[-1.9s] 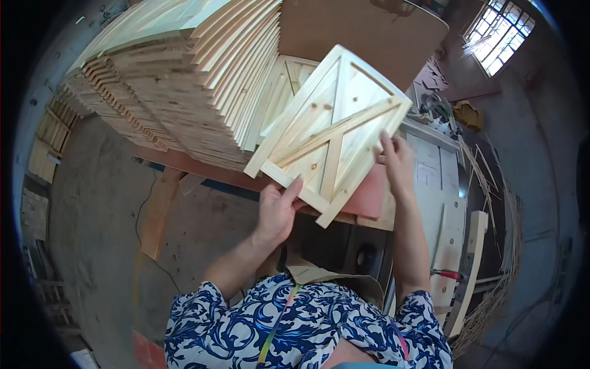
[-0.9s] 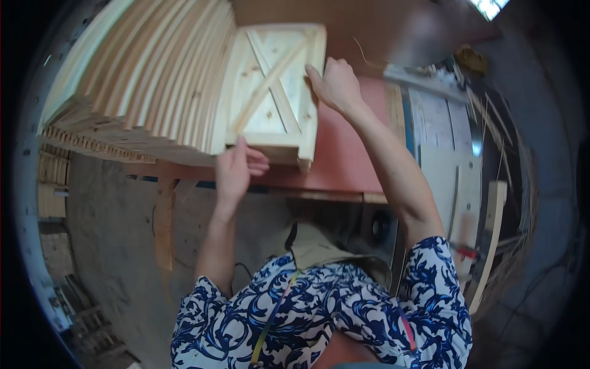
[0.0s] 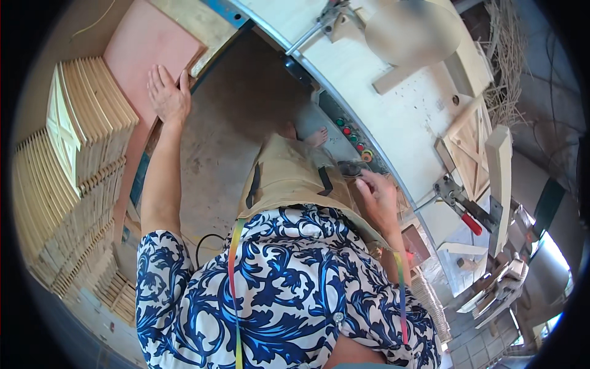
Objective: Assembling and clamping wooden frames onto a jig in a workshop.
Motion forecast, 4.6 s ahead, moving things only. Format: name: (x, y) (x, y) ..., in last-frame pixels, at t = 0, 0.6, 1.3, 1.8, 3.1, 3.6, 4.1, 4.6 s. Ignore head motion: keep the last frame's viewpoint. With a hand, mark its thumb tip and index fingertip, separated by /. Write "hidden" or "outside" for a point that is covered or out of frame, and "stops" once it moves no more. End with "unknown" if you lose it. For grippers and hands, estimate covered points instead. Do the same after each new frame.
X-braced wooden frame panel: (468, 148) (468, 148) (468, 148) (532, 163) (459, 77) (493, 41) stops
X-braced wooden frame panel: hidden (392, 280) (392, 280) (392, 280) hidden hidden (386, 296) (401, 295)
red-handled toggle clamp with wooden bar: (339, 14) (339, 14) hidden hidden (431, 103) (415, 80) (479, 42) (479, 42)
left hand: (190, 72)/(165, 64) outside (505, 91)/(509, 86) (544, 134)/(546, 127) (386, 182)/(377, 173) (411, 118)/(382, 103) (525, 145)/(548, 133) (575, 177)/(584, 177)
right hand: (364, 182)/(368, 171) (429, 203)/(433, 199) (413, 238)/(409, 237) (499, 272)/(497, 270) (487, 59)/(488, 54) (532, 134)/(535, 118) (397, 307)/(390, 315) (394, 315)/(397, 317)

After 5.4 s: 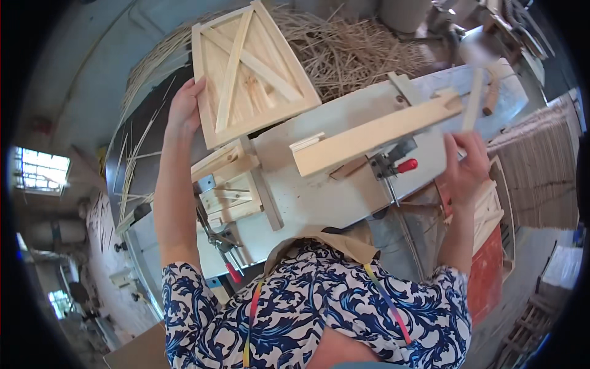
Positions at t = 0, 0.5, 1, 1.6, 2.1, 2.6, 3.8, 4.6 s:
X-braced wooden frame panel: (251, 74) (337, 110) (363, 112) stops
red-handled toggle clamp with wooden bar: (392, 162) (411, 153) (393, 140) (387, 149) stops
sliding saw table with jig board: (309, 198) (309, 198) (309, 198) (309, 198) (310, 188) (311, 190) (312, 193) (339, 185)
left hand: (206, 77)/(215, 74) (316, 101)/(313, 102) (345, 96)/(335, 97) (288, 126)/(289, 132) (263, 260)/(277, 269) (259, 258)/(271, 268) (271, 258)/(280, 260) (399, 176)/(400, 192)
right hand: (451, 140)/(457, 130) (411, 159)/(421, 159) (417, 194)/(424, 192) (443, 117)/(449, 124) (426, 106)/(443, 112) (425, 108)/(444, 114) (429, 116)/(438, 116) (509, 96)/(512, 105)

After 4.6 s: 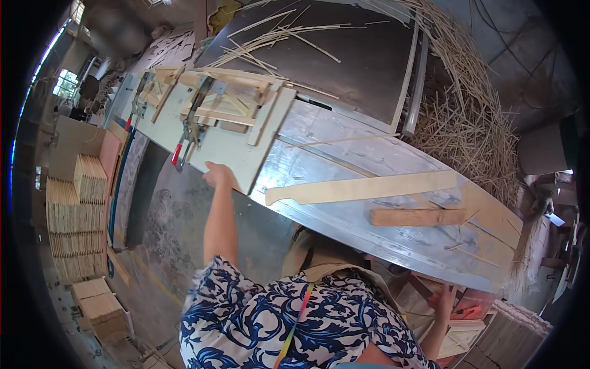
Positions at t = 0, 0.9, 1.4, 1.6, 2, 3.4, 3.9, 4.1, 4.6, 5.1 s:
X-braced wooden frame panel: (157, 90) (157, 90) (157, 90) (157, 90) (157, 90) (157, 90) (157, 90) (157, 90) (140, 82) (123, 74)
red-handled toggle clamp with wooden bar: (137, 103) (137, 103) (137, 103) (137, 103) (137, 103) (142, 102) (135, 99) (123, 102) (139, 84) (139, 84)
red-handled toggle clamp with wooden bar: (191, 127) (191, 127) (191, 127) (191, 127) (191, 127) (194, 126) (176, 121) (181, 123) hidden hidden
sliding saw table with jig board: (171, 120) (177, 116) (178, 115) (172, 111) (168, 117) (220, 132) stops
left hand: (213, 161)/(214, 175) (212, 160)/(216, 178) (212, 161)/(216, 179) (209, 159)/(214, 176) (213, 161)/(219, 175) (145, 113)/(143, 119) (131, 114)/(137, 115) (123, 105)/(134, 102) (124, 125)/(132, 120) (110, 144)/(112, 141)
right hand: (453, 281)/(442, 291) (483, 281)/(470, 288) (489, 289)/(475, 295) (490, 288)/(475, 292) (491, 282)/(485, 295) (209, 147)/(211, 157) (186, 156)/(196, 155) (198, 132)/(211, 134) (183, 53)/(189, 49) (148, 43)/(150, 40)

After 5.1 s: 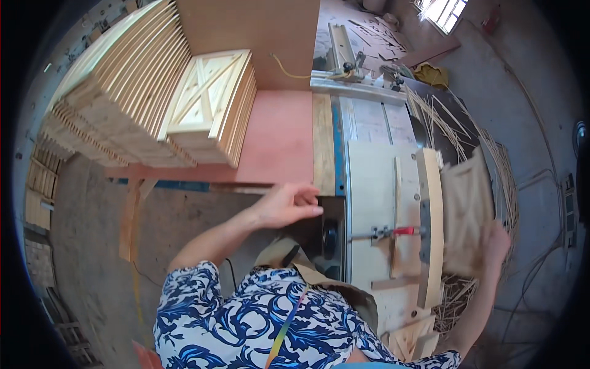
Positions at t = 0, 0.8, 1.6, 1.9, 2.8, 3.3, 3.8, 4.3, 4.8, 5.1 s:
X-braced wooden frame panel: (466, 217) (287, 152) (235, 95) (229, 96) hidden hidden hidden hidden hidden hidden
X-braced wooden frame panel: (410, 339) hidden hidden hidden (451, 335) (517, 335) (517, 253) (452, 255) (445, 259) (453, 262)
red-handled toggle clamp with wooden bar: (396, 232) (396, 232) (396, 232) (396, 232) (396, 232) (396, 232) (396, 232) (420, 274) (419, 265) (429, 263)
left hand: (322, 211)/(323, 193) (235, 174)/(246, 147) (214, 136)/(226, 145) (209, 141)/(221, 153) (463, 313)/(471, 306) (520, 306)/(521, 301) (478, 261)/(479, 254) (452, 288)/(457, 285) (403, 287)/(401, 275) (424, 281)/(415, 264)
right hand: (494, 225)/(497, 229) (349, 106)/(374, 88) (272, 66)/(278, 67) (285, 73)/(301, 74) outside outside (523, 260)/(528, 255) (470, 250)/(473, 245) (467, 259)/(470, 254) (473, 272)/(477, 263)

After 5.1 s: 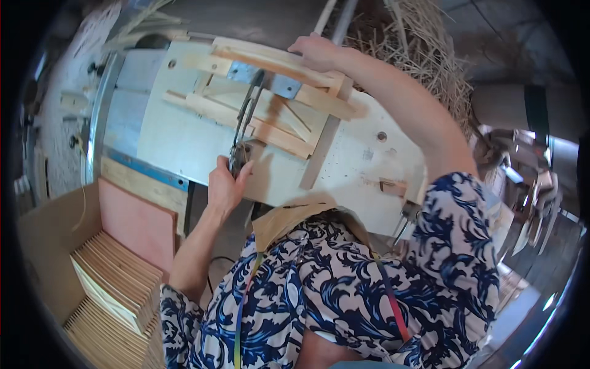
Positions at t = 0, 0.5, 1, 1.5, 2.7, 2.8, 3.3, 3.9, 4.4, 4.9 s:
X-braced wooden frame panel: (263, 100) (272, 84) stops
X-braced wooden frame panel: (431, 255) (431, 255) (412, 260) (506, 287) (408, 125) stops
red-handled toggle clamp with wooden bar: (242, 146) (229, 124) stops
red-handled toggle clamp with wooden bar: (408, 214) (408, 214) (408, 214) (408, 214) (432, 175) (417, 171) (410, 167) (405, 175) stops
sliding saw table with jig board: (350, 171) (350, 171) (350, 171) (350, 171) (350, 171) (350, 171) (350, 171) (327, 146) (326, 136) (327, 140)
left hand: (256, 164)/(236, 166) (246, 147)/(229, 126) (344, 170)/(361, 156) (471, 61)/(468, 82) (415, 106)/(404, 93) (414, 106)/(402, 92) (436, 96)/(427, 83) (218, 166)/(223, 172) (237, 148)/(234, 161) (233, 147)/(226, 159)
right hand: (303, 62)/(295, 49) (481, 248)/(486, 249) (390, 264)/(397, 264) (500, 271)/(510, 272) (411, 217)/(414, 217) (394, 219)/(397, 218) (389, 203)/(393, 207) (435, 168)/(439, 177) (442, 168)/(446, 180) (436, 168)/(441, 175)

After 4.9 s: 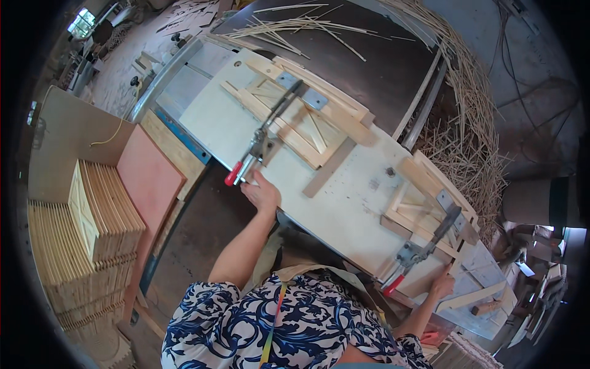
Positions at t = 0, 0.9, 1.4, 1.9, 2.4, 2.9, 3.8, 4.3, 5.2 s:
red-handled toggle clamp with wooden bar: (259, 143) (259, 143) (259, 143) (259, 143) (259, 143) (259, 143) (259, 143) (259, 143) (357, 233)
red-handled toggle clamp with wooden bar: (412, 256) (412, 256) (412, 256) (412, 256) (412, 256) (412, 256) (412, 256) (412, 256) (494, 320)
sliding saw table with jig board: (348, 196) (337, 186) (336, 178) (305, 185) (400, 256) (404, 223) (481, 301) (479, 308) (479, 308)
left hand: (262, 170)/(251, 179) (269, 182)/(260, 189) (414, 274)/(395, 270) (405, 277)/(387, 282) (402, 274)/(381, 282) (380, 266)/(367, 258) (439, 329)/(436, 323) (496, 360)/(488, 362) (430, 306)/(417, 314)
right hand: (452, 267)/(455, 276) (449, 278)/(452, 283) (454, 307)/(451, 302) (488, 336)/(483, 337) (484, 329)/(484, 331) (483, 333)/(480, 335) (508, 340)/(502, 342) (526, 330)/(525, 328) (489, 331)/(486, 331)

